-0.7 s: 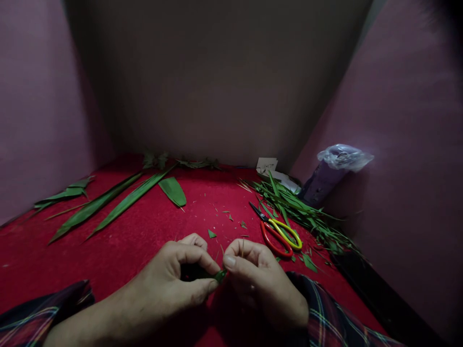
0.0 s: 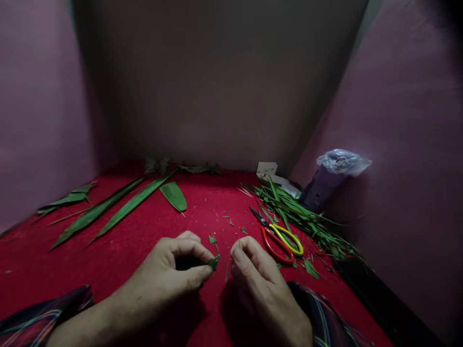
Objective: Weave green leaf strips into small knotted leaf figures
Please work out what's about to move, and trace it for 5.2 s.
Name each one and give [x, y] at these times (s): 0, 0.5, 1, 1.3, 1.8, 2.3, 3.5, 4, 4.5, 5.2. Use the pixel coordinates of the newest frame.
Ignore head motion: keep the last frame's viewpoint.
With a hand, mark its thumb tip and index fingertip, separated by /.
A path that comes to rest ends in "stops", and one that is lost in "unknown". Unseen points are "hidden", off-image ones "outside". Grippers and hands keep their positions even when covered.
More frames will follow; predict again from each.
woven green leaf figure: [213, 263] [213, 264] [213, 265] [214, 265] [215, 265] [214, 267] [214, 272] [214, 276] [215, 275] [213, 271]
wooden toothpick: [233, 256] [220, 269] [221, 267] [221, 267] [222, 267] [221, 271] [221, 273] [221, 276] [221, 276] [237, 248]
left hand: [213, 269]/[216, 274] [210, 267]/[214, 272] [211, 269]/[214, 274] [211, 269]/[215, 274] [212, 270]/[215, 277] [210, 272]/[213, 278] [213, 276]/[215, 284] [213, 276]/[216, 285] [214, 274]/[215, 285] [214, 279]/[211, 279]
right hand: [234, 247]/[235, 264] [224, 271]/[222, 291] [225, 271]/[226, 293] [225, 271]/[227, 294] [226, 272]/[227, 295] [225, 275]/[227, 300] [224, 276]/[230, 298] [223, 279]/[227, 303] [223, 278]/[229, 301] [235, 254]/[236, 270]

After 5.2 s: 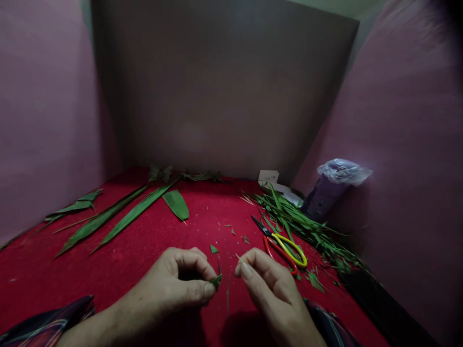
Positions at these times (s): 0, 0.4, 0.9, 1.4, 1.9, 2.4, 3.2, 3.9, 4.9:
woven green leaf figure: [216, 282] [221, 302] [223, 306] [221, 292] [208, 277] [213, 287] [214, 290] [219, 282] [222, 287]
wooden toothpick: [239, 258] [236, 275] [234, 273] [232, 267] [241, 274] [243, 269] [242, 277] stops
left hand: [216, 290]/[214, 290] [217, 307]/[217, 309] [221, 315]/[221, 313] [223, 297]/[218, 302] [217, 268]/[210, 273] [220, 277]/[213, 286] [221, 278]/[216, 279] [225, 294]/[222, 298] [229, 289]/[226, 301]
right hand: [238, 265]/[238, 281] [220, 281]/[231, 296] [222, 282]/[233, 294] [225, 267]/[231, 285] [224, 282]/[223, 281] [223, 273]/[228, 282] [227, 273]/[225, 285] [227, 268]/[227, 282] [228, 268]/[230, 286]

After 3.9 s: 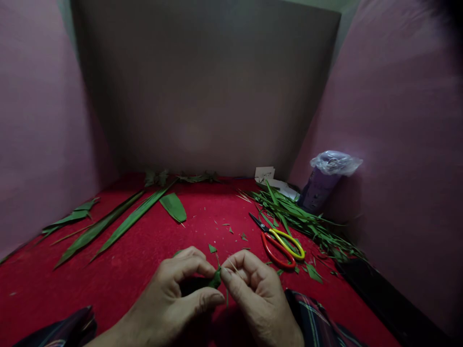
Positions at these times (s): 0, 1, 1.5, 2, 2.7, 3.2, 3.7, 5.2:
woven green leaf figure: [215, 280] [217, 285] [211, 289] [211, 289] [213, 287] [213, 287] [213, 287] [206, 305]
wooden toothpick: [236, 273] [236, 273] [238, 277] [238, 278] [239, 276] [239, 278] [249, 267] [234, 286]
left hand: [222, 291]/[219, 295] [225, 287]/[223, 299] [213, 279]/[209, 292] [212, 280]/[208, 292] [214, 280]/[211, 289] [212, 280]/[209, 289] [214, 281]/[211, 290] [211, 289]/[216, 308]
right hand: [221, 267]/[224, 280] [222, 266]/[226, 283] [222, 273]/[225, 288] [224, 275]/[224, 290] [226, 272]/[229, 289] [224, 274]/[226, 291] [230, 265]/[230, 279] [227, 290]/[219, 300]

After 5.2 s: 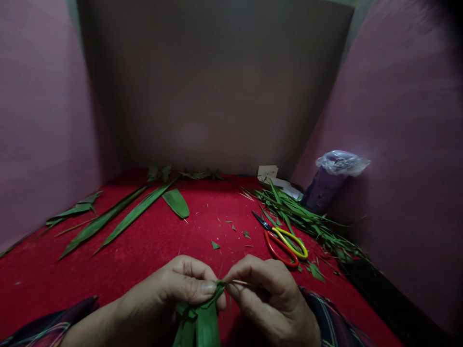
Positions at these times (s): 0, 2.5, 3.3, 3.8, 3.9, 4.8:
woven green leaf figure: [211, 300] [209, 265] [217, 268] [220, 272] stops
wooden toothpick: [239, 282] [242, 264] [237, 266] [239, 267] [239, 266] [237, 270]
left hand: [217, 285]/[222, 303] [212, 262]/[211, 265] [227, 276]/[223, 277] [228, 279]/[227, 277] [228, 277]/[227, 278] [232, 280]/[229, 279]
right hand: [232, 286]/[224, 295] [223, 259]/[220, 273] [223, 267]/[220, 275] [229, 261]/[227, 276] [230, 260]/[227, 276] [227, 264]/[229, 278]

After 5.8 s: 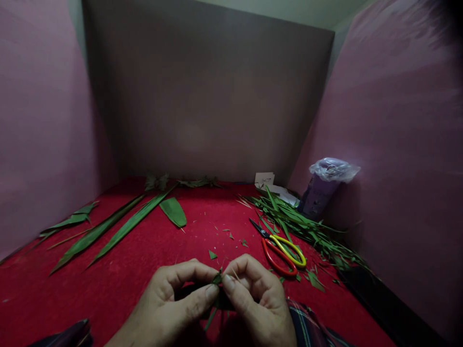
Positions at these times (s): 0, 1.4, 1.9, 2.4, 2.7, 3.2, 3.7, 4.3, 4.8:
left hand: [226, 287]/[223, 291] [215, 279]/[211, 285] [215, 282]/[214, 281] [216, 287]/[216, 279] [215, 286]/[214, 273] [215, 288]/[214, 281] [215, 286]/[215, 281] [213, 282]/[217, 281] [215, 287]/[218, 279]

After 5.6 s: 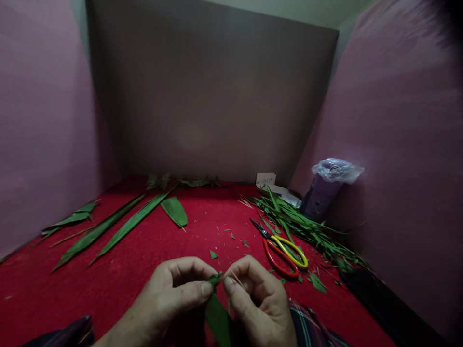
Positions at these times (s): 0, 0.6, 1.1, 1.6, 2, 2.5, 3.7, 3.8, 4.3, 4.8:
woven green leaf figure: [214, 289] [211, 290] [208, 285] [214, 284] [209, 278] [211, 279] [216, 277] [214, 279] [211, 283] [212, 278]
wooden toothpick: [238, 280] [237, 283] [241, 281] [241, 282] [244, 283] [226, 291] [227, 288] [227, 288] [227, 291] [224, 295]
left hand: [215, 284]/[214, 287] [210, 286]/[210, 288] [212, 278]/[208, 277] [213, 281]/[213, 276] [210, 276]/[204, 265] [219, 280]/[211, 267] [216, 274]/[210, 278] [211, 267]/[205, 267] [206, 267]/[211, 277] [219, 288]/[213, 293]
right hand: [225, 273]/[227, 290] [225, 277]/[224, 292] [231, 274]/[228, 289] [226, 276]/[223, 294] [228, 282]/[224, 300] [210, 297]/[211, 299] unknown

